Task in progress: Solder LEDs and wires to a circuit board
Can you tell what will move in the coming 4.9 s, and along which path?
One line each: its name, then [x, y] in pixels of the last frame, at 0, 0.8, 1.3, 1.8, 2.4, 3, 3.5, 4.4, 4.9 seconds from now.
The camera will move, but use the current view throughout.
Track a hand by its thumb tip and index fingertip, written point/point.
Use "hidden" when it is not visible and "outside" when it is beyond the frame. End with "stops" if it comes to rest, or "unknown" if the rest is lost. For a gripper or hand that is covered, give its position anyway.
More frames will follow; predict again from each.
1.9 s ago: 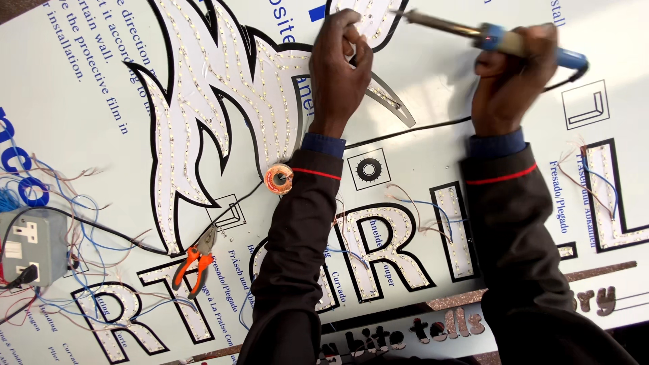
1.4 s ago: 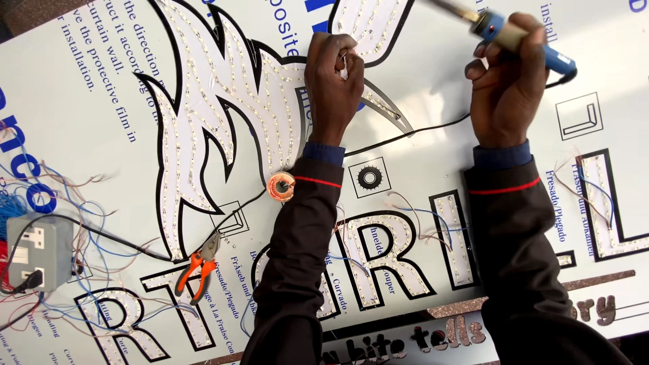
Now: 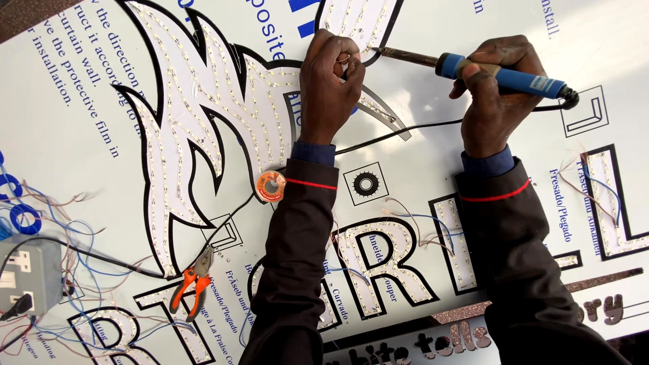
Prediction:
blue-handled soldering iron: [458, 68] [470, 56] [470, 56] [471, 54] [470, 55] [470, 54] [475, 53] [475, 46] [475, 43]
left hand: [351, 63]/[355, 63] [353, 59]/[356, 61] [351, 60]/[356, 62] [352, 59]/[356, 61] [351, 59]/[355, 62] [352, 58]/[356, 63] [353, 57]/[358, 60] [239, 98]/[247, 98] [246, 141]/[242, 143]
right hand: [471, 59]/[478, 70] [496, 38]/[483, 58] [496, 38]/[486, 57] [502, 39]/[488, 53] [498, 37]/[494, 61] [500, 36]/[491, 59] [505, 37]/[497, 59] [508, 32]/[502, 50] [505, 33]/[502, 49]

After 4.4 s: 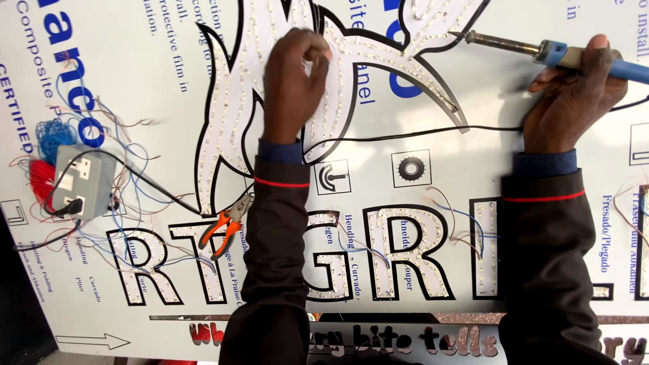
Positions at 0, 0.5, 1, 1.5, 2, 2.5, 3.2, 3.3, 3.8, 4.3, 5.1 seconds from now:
blue-handled soldering iron: [560, 55] [560, 52] [558, 50] [557, 50] [555, 52] [556, 52] [484, 52] [478, 54] [470, 55] [468, 59] [468, 72]
left hand: [317, 58]/[326, 58] [311, 101]/[307, 102] [289, 73]/[286, 76] [309, 84]/[324, 53] [332, 83]/[347, 55] [357, 72]/[364, 76] [349, 85]/[346, 91] [349, 83]/[348, 89] [351, 76]/[350, 81] [328, 69]/[328, 70] [352, 64]/[354, 64]
right hand: [602, 44]/[587, 64] [596, 46]/[588, 63] [597, 38]/[581, 56] [599, 36]/[576, 65] [596, 37]/[575, 68] [598, 36]/[576, 65] [504, 53]/[510, 55] [493, 59]/[509, 56] [478, 69]/[498, 56] [483, 71]/[492, 70] [478, 78]/[491, 70]

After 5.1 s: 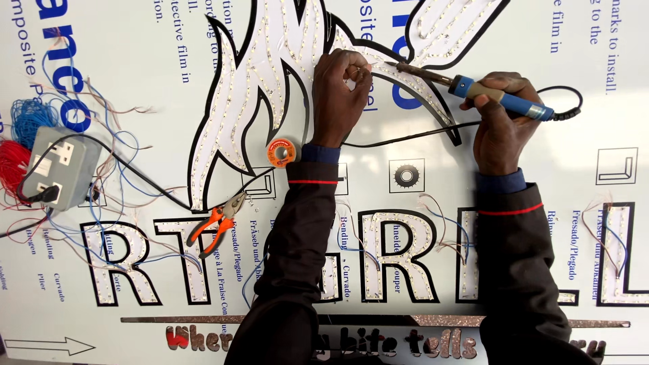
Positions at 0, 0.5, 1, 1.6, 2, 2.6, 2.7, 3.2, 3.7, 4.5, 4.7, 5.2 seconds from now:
blue-handled soldering iron: [469, 89] [485, 92] [468, 93] [467, 94] [466, 93] [464, 95] [464, 96] [463, 97] [464, 97] [501, 84] [508, 82] [514, 81]
left hand: [364, 71]/[366, 72] [319, 66]/[321, 67] [362, 80]/[366, 81] stops
right hand: [479, 95]/[490, 89] [501, 100]/[508, 93] [479, 96]/[487, 92] [478, 98]/[486, 94] [477, 98]/[485, 93] [474, 99]/[481, 93] [474, 99]/[481, 95] [473, 104]/[482, 98] [473, 103]/[481, 98] [520, 91]/[526, 84] [527, 92]/[532, 84] [534, 87]/[540, 84]

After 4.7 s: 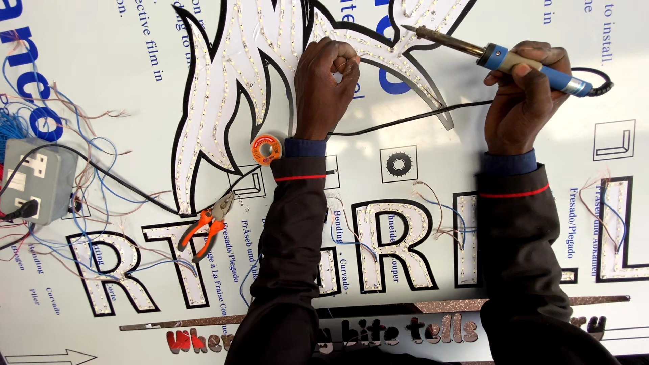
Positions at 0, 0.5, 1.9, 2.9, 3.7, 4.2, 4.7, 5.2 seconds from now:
blue-handled soldering iron: [501, 60] [507, 57] [474, 69] [515, 55] [540, 41] [534, 33] [531, 28] [529, 36]
left hand: [348, 64]/[354, 65] [347, 64]/[354, 66] [348, 63]/[352, 68] [316, 38]/[313, 40] [441, 78]/[434, 35] [436, 75]/[429, 36] [436, 93]/[438, 45] [321, 76]/[292, 43]
right hand: [521, 69]/[526, 60] [528, 63]/[535, 60] [491, 74]/[498, 69] [538, 63]/[539, 59] [566, 47]/[560, 47] [558, 51]/[550, 42] [559, 49]/[550, 36] [561, 42]/[554, 42]

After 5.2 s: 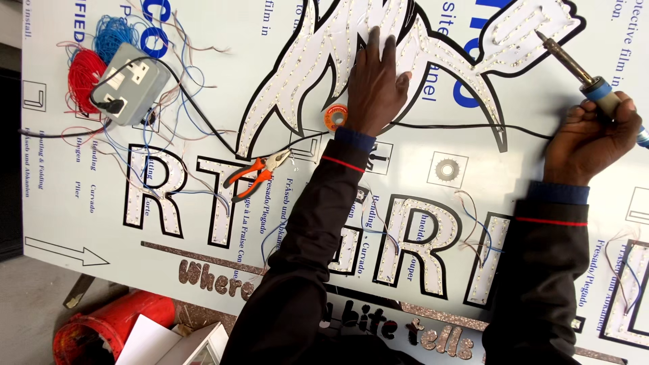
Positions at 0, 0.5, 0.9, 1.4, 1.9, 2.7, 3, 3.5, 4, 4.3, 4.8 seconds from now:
left hand: [404, 75]/[391, 39] [403, 75]/[384, 25] [358, 99]/[352, 70] [361, 113]/[352, 97] [354, 106]/[351, 103] [349, 107]/[344, 108] [354, 110]/[348, 106] [355, 107]/[351, 109] [354, 108]/[350, 109] [348, 109]/[349, 102] [230, 92]/[235, 77]
right hand: [629, 106]/[623, 105] [626, 104]/[621, 104] [624, 102]/[621, 103] [625, 100]/[622, 101] [624, 99]/[621, 100] [625, 98]/[621, 99] [625, 98]/[621, 99] [625, 99]/[620, 99] [621, 98]/[619, 98] stops

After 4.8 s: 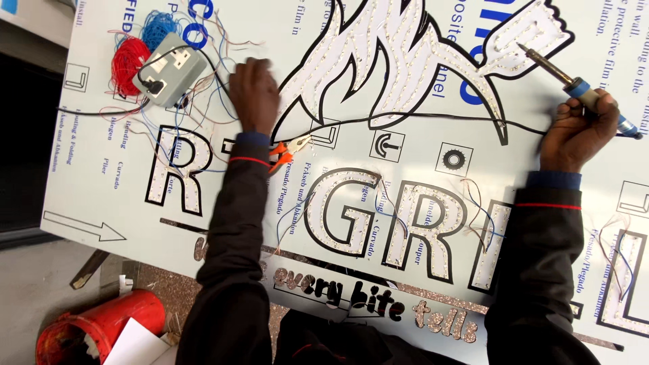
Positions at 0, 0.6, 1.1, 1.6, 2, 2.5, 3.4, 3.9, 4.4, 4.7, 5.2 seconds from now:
blue-handled soldering iron: [583, 92] [533, 95] [532, 95] [529, 95] [530, 95] [532, 95] outside [513, 79] [466, 146] [453, 163] [442, 182]
left hand: [262, 78]/[269, 65] [257, 73]/[260, 68] [258, 72]/[260, 67] [258, 73]/[260, 67] [258, 73]/[261, 68] [258, 74]/[261, 69] [258, 75]/[259, 69] [256, 75]/[257, 71] [258, 82]/[261, 77] [286, 140]/[292, 139] [311, 180]/[314, 174]
right hand: [606, 98]/[602, 100] [549, 97]/[552, 98] [545, 97]/[552, 98] [543, 97]/[547, 98] [547, 96]/[550, 99] [545, 97]/[549, 97] outside [535, 82]/[535, 85] [493, 150]/[486, 148] [478, 169]/[468, 163] [468, 189]/[457, 182]

